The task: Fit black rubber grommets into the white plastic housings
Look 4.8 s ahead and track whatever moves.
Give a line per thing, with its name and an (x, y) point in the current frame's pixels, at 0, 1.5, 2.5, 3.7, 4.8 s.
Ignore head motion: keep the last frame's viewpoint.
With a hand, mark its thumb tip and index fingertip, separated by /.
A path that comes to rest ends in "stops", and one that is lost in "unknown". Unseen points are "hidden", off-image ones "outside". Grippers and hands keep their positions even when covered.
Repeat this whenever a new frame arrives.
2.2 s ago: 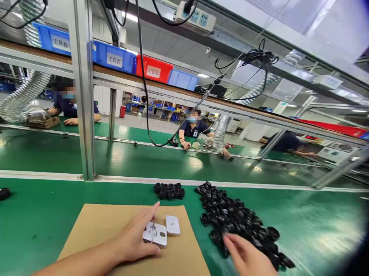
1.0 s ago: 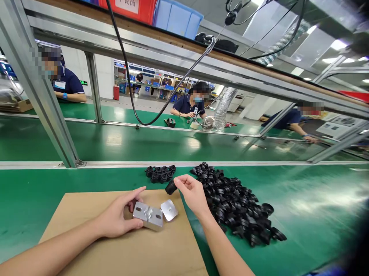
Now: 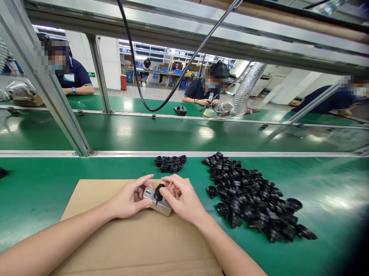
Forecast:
square metal press block: hidden (182, 196) (162, 199) (163, 206) (163, 204)
black rubber grommet: (159, 192) (160, 203) hidden hidden hidden
left hand: (151, 202)/(155, 177) (151, 219)/(159, 188) (149, 217)/(158, 185) (150, 216)/(156, 185) (152, 215)/(155, 182)
right hand: (162, 190)/(160, 185) (188, 212)/(178, 189) (163, 216)/(158, 194) (161, 224)/(156, 195) (161, 231)/(155, 193)

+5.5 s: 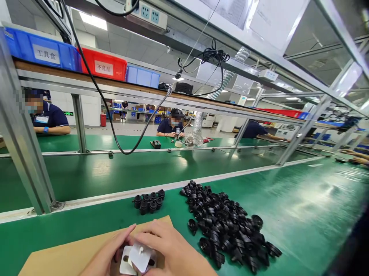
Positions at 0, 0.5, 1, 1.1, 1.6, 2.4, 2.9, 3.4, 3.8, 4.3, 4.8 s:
slotted rectangular metal fixture: (136, 261) (135, 261) (134, 261) (134, 261) (134, 262) (135, 261) (131, 261) (130, 262) (130, 261) (131, 260) (127, 260)
square metal press block: (140, 255) (135, 246) (140, 255) (140, 254) (140, 254) (139, 254) (139, 253) (136, 257) (136, 253) (138, 253) (134, 254)
right hand: outside/(133, 240) (136, 261)/(131, 240) outside/(133, 238) outside/(133, 234) outside/(132, 238) outside/(129, 238) outside/(132, 235) outside/(130, 246) outside/(144, 246) (140, 275)/(150, 243) (129, 272)/(139, 249)

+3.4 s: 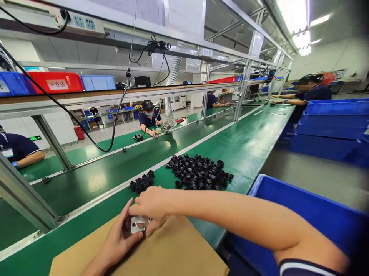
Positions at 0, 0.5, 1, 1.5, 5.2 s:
right hand: (143, 233)/(135, 215) (142, 231)/(146, 211) (146, 226)/(149, 207) (139, 229)/(143, 214) (144, 230)/(132, 247)

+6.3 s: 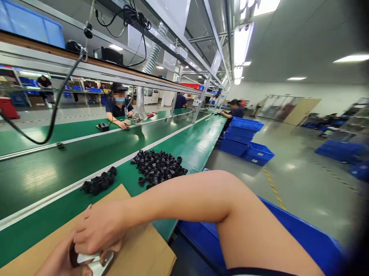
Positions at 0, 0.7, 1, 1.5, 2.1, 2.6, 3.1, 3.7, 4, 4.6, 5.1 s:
slotted rectangular metal fixture: hidden (89, 247) (80, 257) (91, 246) (91, 245) (92, 245) (100, 243) (96, 234) (97, 233) (96, 235) (95, 236)
square metal press block: (88, 255) (106, 213) (106, 212) stops
black rubber grommet: hidden (82, 243) (84, 237) (125, 171) (124, 174) (173, 182) hidden hidden hidden hidden hidden
black rubber grommet: hidden hidden hidden hidden hidden hidden hidden (113, 174) (108, 185) (95, 221) (91, 226)
right hand: (93, 248)/(87, 247) (100, 211)/(92, 205) (89, 218)/(92, 224) (121, 171)/(123, 165) (124, 173)/(124, 168) (166, 185)/(166, 175) unknown

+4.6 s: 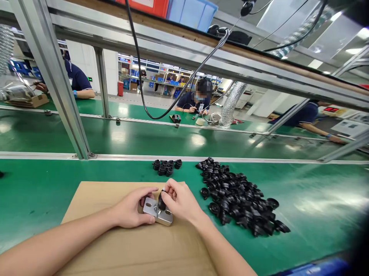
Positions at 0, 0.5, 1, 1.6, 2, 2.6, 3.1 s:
square metal press block: (168, 197) (168, 197) (168, 197) (168, 197) (168, 197) (170, 190) (167, 196)
black rubber grommet: (162, 201) (160, 203) (159, 205) (159, 206) (159, 211) stops
right hand: (164, 194)/(167, 196) (161, 192)/(169, 200) (158, 195)/(165, 201) (169, 196)/(165, 187) (179, 200)/(166, 181) (175, 201)/(167, 180) (173, 207)/(165, 181)

